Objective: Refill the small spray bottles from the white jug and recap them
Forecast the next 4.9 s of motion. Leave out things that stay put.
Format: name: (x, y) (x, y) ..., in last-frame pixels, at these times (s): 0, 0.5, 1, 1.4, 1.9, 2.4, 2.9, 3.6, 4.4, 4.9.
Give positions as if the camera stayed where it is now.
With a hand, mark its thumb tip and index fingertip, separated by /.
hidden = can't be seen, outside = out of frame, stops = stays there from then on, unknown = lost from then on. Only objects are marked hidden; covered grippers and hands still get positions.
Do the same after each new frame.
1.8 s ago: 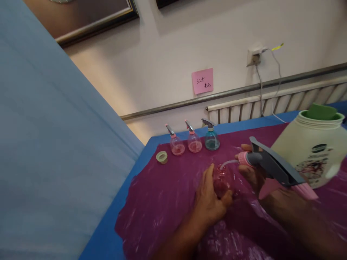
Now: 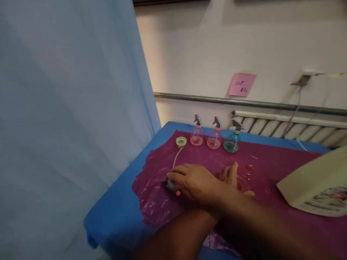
clear pink spray bottle: (243, 182) (237, 172) (242, 174) (242, 174) (242, 174) (242, 174) (242, 174) (242, 172) (233, 152) (231, 154)
grey and pink spray head with tube: (172, 186) (179, 178) stops
white jug with green spout: (320, 186) (320, 186) (320, 186) (320, 186) (320, 186) (320, 186) (320, 186) (325, 171) (307, 163) (300, 164)
left hand: (257, 200)/(237, 165) (239, 180)/(226, 154) (207, 141)/(203, 133) (178, 128)/(183, 128) (171, 152)/(167, 152) (173, 147)/(166, 144) (243, 180)/(226, 155) (246, 180)/(232, 158) (237, 159)/(222, 139) (233, 159)/(219, 137)
right hand: (176, 184)/(169, 177) (258, 194)/(253, 186) (237, 209)/(235, 205) (232, 214)/(240, 220) (238, 220)/(245, 227) (246, 219)/(253, 226) (333, 250)/(315, 240) outside/(337, 169) (324, 151)/(313, 147) (313, 149)/(305, 150)

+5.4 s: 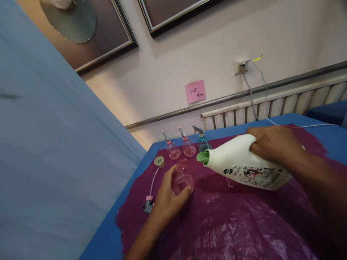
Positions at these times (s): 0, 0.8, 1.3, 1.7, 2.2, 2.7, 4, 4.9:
clear pink spray bottle: (183, 180) (181, 176) (181, 174) (181, 173) (181, 172) (182, 170) (184, 166) (187, 163)
left hand: (187, 186)/(176, 166) (183, 189)/(178, 166) (182, 188)/(180, 162) (180, 187)/(182, 162) (177, 186)/(183, 160) (174, 184)/(183, 159) (173, 178)/(188, 156) (174, 172)/(191, 155)

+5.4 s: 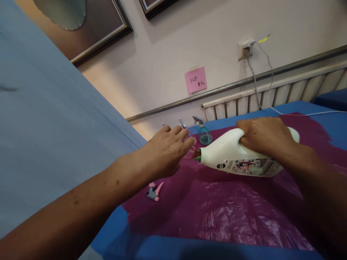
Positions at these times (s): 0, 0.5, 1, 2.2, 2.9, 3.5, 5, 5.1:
clear pink spray bottle: (187, 152) (191, 152) (184, 148) (196, 165) (200, 167) stops
white jug with green spout: (242, 154) (242, 154) (245, 153) (248, 146) (250, 147) (250, 147) stops
left hand: (175, 156)/(190, 146) (178, 153)/(191, 145) (170, 158)/(185, 139) (200, 172)/(192, 155) (203, 175)/(196, 157) stops
right hand: (243, 134)/(242, 134) (243, 134)/(242, 134) (246, 133)/(246, 134) (257, 126)/(254, 128) stops

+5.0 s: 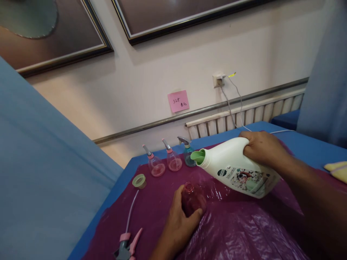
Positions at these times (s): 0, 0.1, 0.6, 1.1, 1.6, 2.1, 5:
clear pink spray bottle: (193, 199) (193, 200) (194, 199) (194, 197) (194, 197) (195, 198) (207, 194)
grey and pink spray head with tube: (126, 248) (126, 248) (126, 248) (126, 248) (126, 248) (126, 248) outside
white jug with green spout: (240, 168) (240, 168) (241, 172) (271, 177) (285, 168) (297, 170) (244, 192)
left hand: (200, 209)/(186, 185) (200, 209)/(187, 185) (200, 209)/(188, 184) (202, 205)/(188, 182) (202, 203)/(189, 181) (206, 205)/(193, 184) (213, 208)/(199, 185)
right hand: (245, 146)/(242, 147) (245, 146)/(242, 147) (247, 145)/(244, 146) (275, 145)/(272, 143) (268, 149)/(269, 147) (277, 149)/(273, 148) (125, 251)/(125, 250)

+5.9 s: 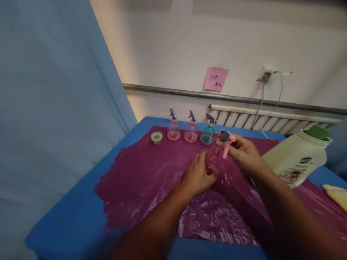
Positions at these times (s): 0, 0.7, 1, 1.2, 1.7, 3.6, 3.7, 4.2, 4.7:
clear pink spray bottle: (214, 163) (213, 164) (213, 164) (213, 163) (211, 165) hidden (208, 156) stops
grey and pink spray head with tube: (225, 140) (224, 145) (223, 148) (223, 148) (215, 145) (219, 135) (218, 134) (225, 133) (220, 135)
right hand: (217, 145)/(219, 141) (216, 153)/(216, 149) (214, 156)/(214, 150) (214, 155)/(213, 151) (210, 151)/(218, 151) (207, 146)/(210, 141) (204, 146)/(208, 138) (213, 141)/(207, 136) (203, 145)/(210, 142)

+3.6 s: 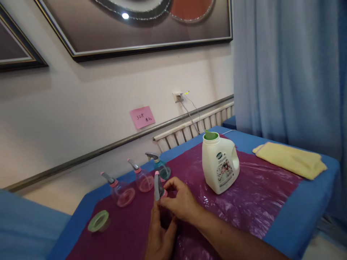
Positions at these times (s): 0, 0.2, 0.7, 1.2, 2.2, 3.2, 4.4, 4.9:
clear pink spray bottle: hidden (164, 215) (164, 213) (165, 214) (166, 219) hidden (183, 165) (183, 165)
grey and pink spray head with tube: (159, 188) (158, 186) (159, 185) (159, 186) (161, 190) hidden (176, 149) (176, 149)
teal spray bottle: (162, 169) (162, 169) (162, 169) (162, 169) (162, 169) (162, 169) (160, 168) (162, 183)
right hand: (160, 201)/(163, 191) (158, 203)/(159, 188) (161, 194)/(154, 191) (157, 202)/(163, 191) (159, 203)/(164, 193) (160, 221)/(162, 210) (164, 214)/(164, 207) (160, 222)/(161, 213)

